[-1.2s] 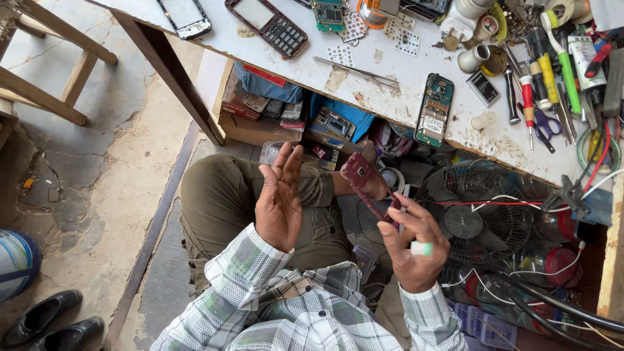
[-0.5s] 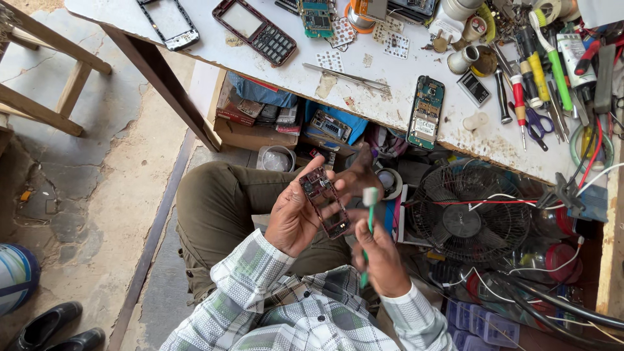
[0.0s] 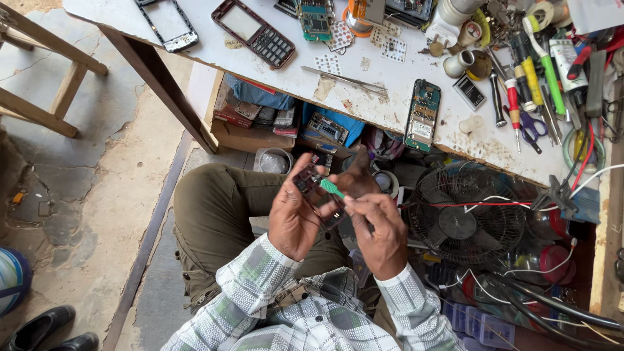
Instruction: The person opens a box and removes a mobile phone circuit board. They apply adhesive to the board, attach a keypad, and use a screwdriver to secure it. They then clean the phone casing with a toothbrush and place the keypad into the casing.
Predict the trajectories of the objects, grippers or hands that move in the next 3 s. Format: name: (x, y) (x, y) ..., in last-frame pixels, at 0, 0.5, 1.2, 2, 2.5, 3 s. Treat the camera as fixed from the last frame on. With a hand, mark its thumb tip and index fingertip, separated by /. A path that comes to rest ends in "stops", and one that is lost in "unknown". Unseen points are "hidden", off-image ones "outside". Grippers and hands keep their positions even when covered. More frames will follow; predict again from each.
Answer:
maroon phone casing frame: (320, 196) (308, 189) (305, 187) (300, 180) (300, 183) (314, 194)
green toothbrush: (351, 205) (351, 212) (349, 208) (343, 223) (333, 219) (339, 191)
left hand: (286, 182)/(305, 156) (273, 180)/(288, 151) (270, 181)/(279, 148) (266, 171)/(277, 141) (264, 179)/(281, 148) (277, 184)/(299, 154)
right hand: (352, 212)/(352, 202) (351, 217)/(349, 206) (349, 211)/(347, 202) (345, 230)/(343, 220) (329, 221)/(329, 207) (334, 200)/(332, 190)

